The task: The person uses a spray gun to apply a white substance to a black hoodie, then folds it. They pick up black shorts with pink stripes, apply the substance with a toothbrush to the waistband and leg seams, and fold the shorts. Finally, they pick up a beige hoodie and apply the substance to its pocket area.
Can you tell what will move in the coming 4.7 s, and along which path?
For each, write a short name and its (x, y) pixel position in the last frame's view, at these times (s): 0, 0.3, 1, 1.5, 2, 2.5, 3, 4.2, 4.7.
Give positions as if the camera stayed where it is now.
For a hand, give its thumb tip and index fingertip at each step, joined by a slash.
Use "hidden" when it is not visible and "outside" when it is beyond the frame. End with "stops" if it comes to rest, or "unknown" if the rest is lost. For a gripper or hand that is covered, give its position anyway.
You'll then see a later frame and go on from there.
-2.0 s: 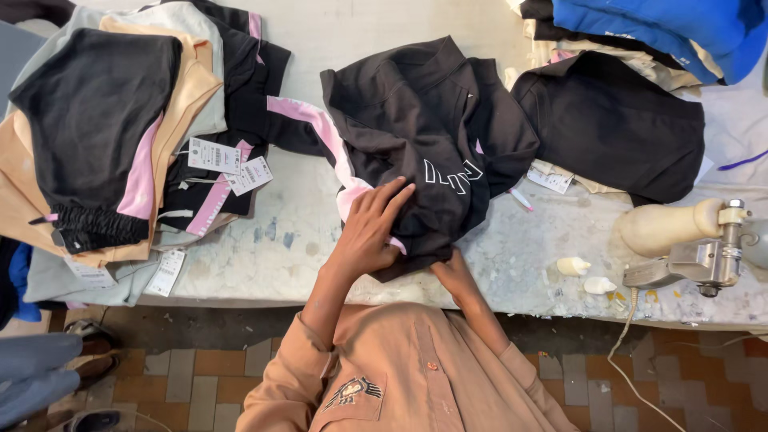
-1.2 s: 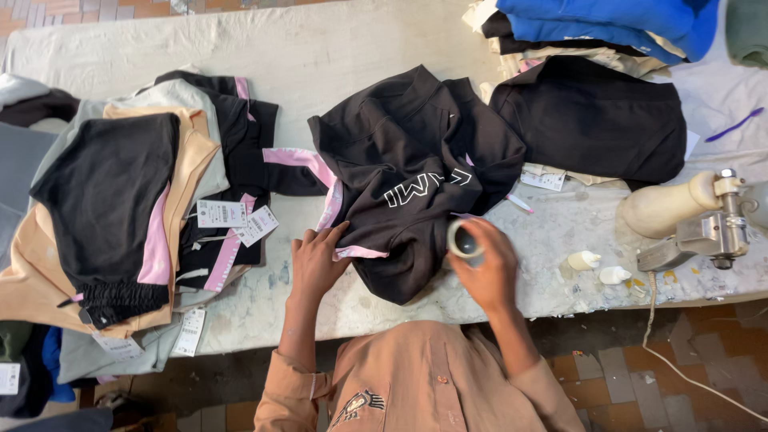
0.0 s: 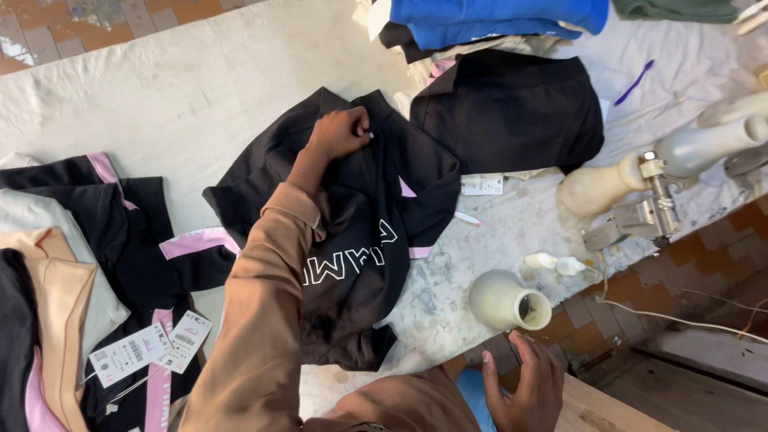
black hoodie with pink stripes: (354, 222) (347, 223) (352, 220) (359, 219) (353, 218) (336, 227) (322, 231) (308, 230) (308, 239)
cream open-necked spray gun bottle: (506, 302) (506, 302) (506, 302) (506, 302) (506, 302) (506, 302) (506, 302) (534, 257) (548, 246)
left hand: (369, 139)/(365, 129) (298, 71)/(288, 64) (363, 128)/(367, 124) (386, 142)/(386, 137) (268, 82)/(274, 82) (264, 203)/(257, 192) (259, 328)/(241, 299) (171, 256)/(146, 256) (260, 317)/(241, 337)
right hand: (488, 355)/(513, 332) (465, 341)/(480, 318) (470, 328)/(477, 310) (445, 316)/(448, 302) (457, 318)/(460, 307) (435, 269)/(439, 244) (390, 171)/(397, 167) (550, 244)/(598, 236) (527, 242)/(543, 236)

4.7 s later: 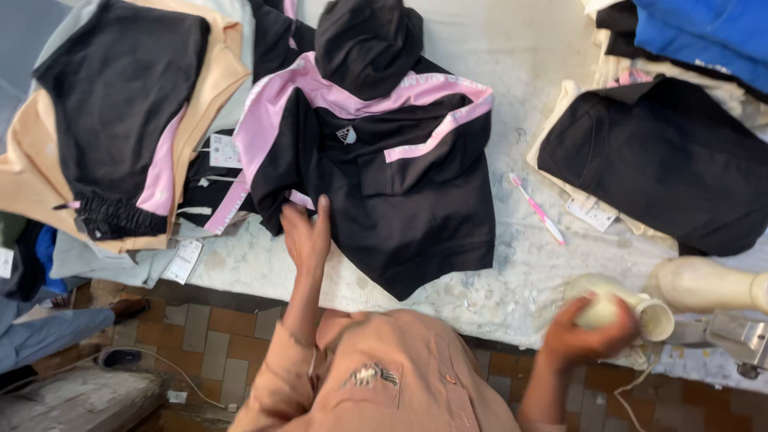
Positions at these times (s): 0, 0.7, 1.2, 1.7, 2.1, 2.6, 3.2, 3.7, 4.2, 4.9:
black hoodie with pink stripes: (396, 168) (404, 206) (380, 218) (389, 239) (379, 222) (395, 214) (404, 213) (403, 207) (399, 208) (391, 217)
left hand: (326, 199)/(302, 204) (302, 244)/(296, 208) (230, 239)/(254, 228) (283, 329)/(267, 346) (340, 174)/(313, 142) (323, 139)/(312, 113) (404, 234)/(395, 202) (266, 174)/(310, 150) (278, 166)/(288, 174) (193, 128)/(180, 98)
right hand: (594, 292)/(614, 296) (543, 223)/(543, 213) (520, 264)/(535, 252) (492, 374)/(503, 371) (448, 180)/(457, 167) (467, 193)/(486, 173) (660, 265)/(657, 234) (382, 227)/(389, 200) (514, 238)/(518, 214) (473, 245)/(474, 229)

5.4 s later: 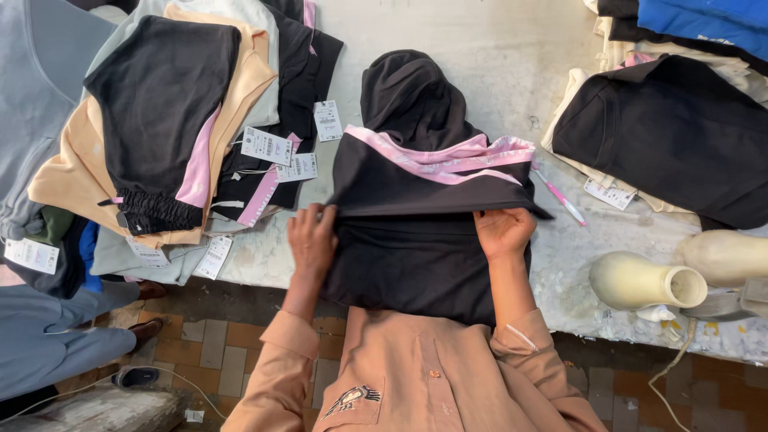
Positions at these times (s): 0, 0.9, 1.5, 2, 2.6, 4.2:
black hoodie with pink stripes: (420, 210) (422, 215) (425, 200) (422, 200) (416, 232) (422, 187)
left hand: (330, 233)/(334, 207) (327, 154)/(329, 141) (428, 17)/(414, 19) (398, 134)/(405, 116) (327, 298)/(321, 297) (357, 166)/(339, 137)
right hand: (511, 204)/(503, 181) (517, 221)/(541, 208) (429, 68)/(452, 61) (479, 146)/(472, 125) (534, 312)/(549, 308) (478, 179)/(501, 152)

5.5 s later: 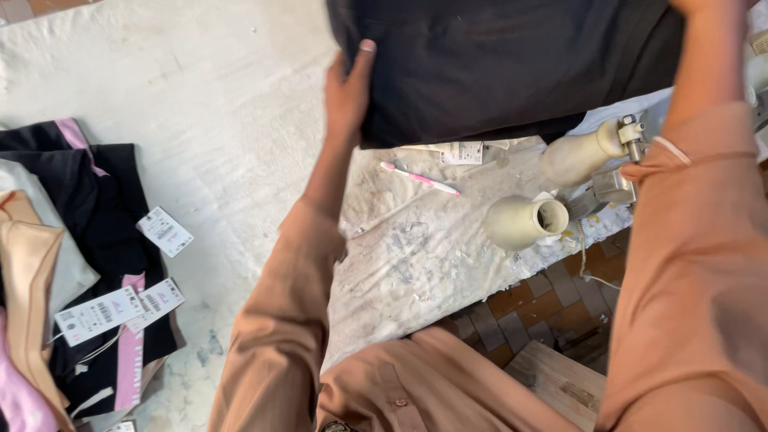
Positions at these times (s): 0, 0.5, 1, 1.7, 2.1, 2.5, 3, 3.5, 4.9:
black hoodie with pink stripes: (504, 66) (474, 78) (479, 92) stops
black pants with pink side panels: outside outside outside outside (233, 365) (300, 347) (415, 359) (317, 212) (345, 250)
left hand: (369, 37)/(368, 40) (363, 132)/(348, 119) (70, 404)/outside (136, 394)/(108, 373) (200, 366)/(171, 324) (274, 315)/(261, 309) outside (278, 367)/(264, 380) outside

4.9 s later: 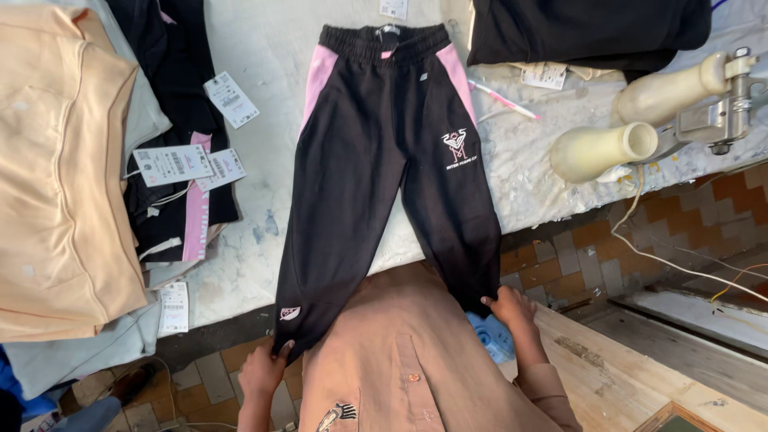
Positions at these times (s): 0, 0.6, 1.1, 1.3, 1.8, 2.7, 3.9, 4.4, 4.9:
black pants with pink side panels: (390, 168) (381, 145) (365, 160) (357, 162) (365, 163) stops
pink and white toothbrush: (504, 101) (504, 101) (504, 101) (481, 80) (489, 155) (624, 217) (494, 149) (493, 141) (493, 132)
small white squeeze bottle: (613, 174) (613, 174) hidden hidden hidden (625, 190) (479, 132) (475, 128) (478, 114)
left hand: (295, 342)/(279, 346) (307, 141)/(283, 129) (420, 120)/(403, 96) (480, 171)/(470, 140) (423, 140)/(398, 106) (369, 93)/(365, 77) (407, 127)/(410, 119) (405, 125)/(405, 119) (405, 120)/(404, 116)
right hand: (482, 300)/(500, 296) (451, 143)/(464, 145) (479, 117)/(487, 97) (472, 100)/(475, 86) (481, 168)/(485, 161) (612, 189)/(630, 187) (473, 138)/(482, 124) (469, 136)/(478, 124) (471, 122)/(481, 114)

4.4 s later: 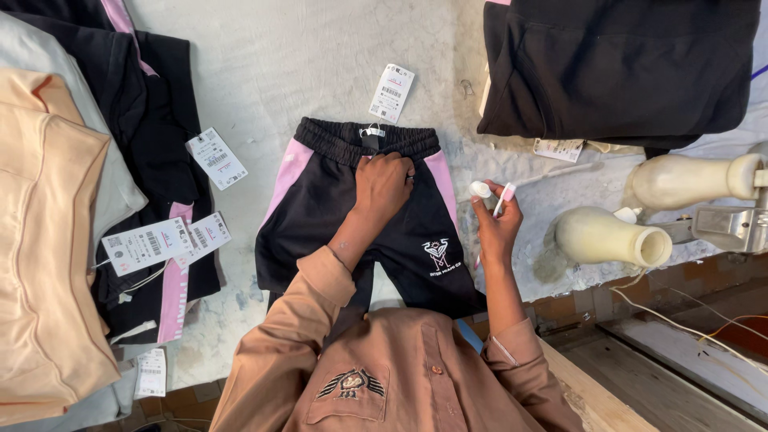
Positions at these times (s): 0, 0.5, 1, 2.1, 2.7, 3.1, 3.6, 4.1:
pink and white toothbrush: (497, 214) (499, 201) (486, 195) (446, 138) (440, 135) stops
small white squeeze bottle: (480, 190) (485, 172) (477, 189) (485, 168) stops
right hand: (473, 198)/(484, 185) (476, 181)/(488, 173) (462, 178)/(474, 168) (417, 135)/(437, 133) (413, 131)/(436, 132) stops

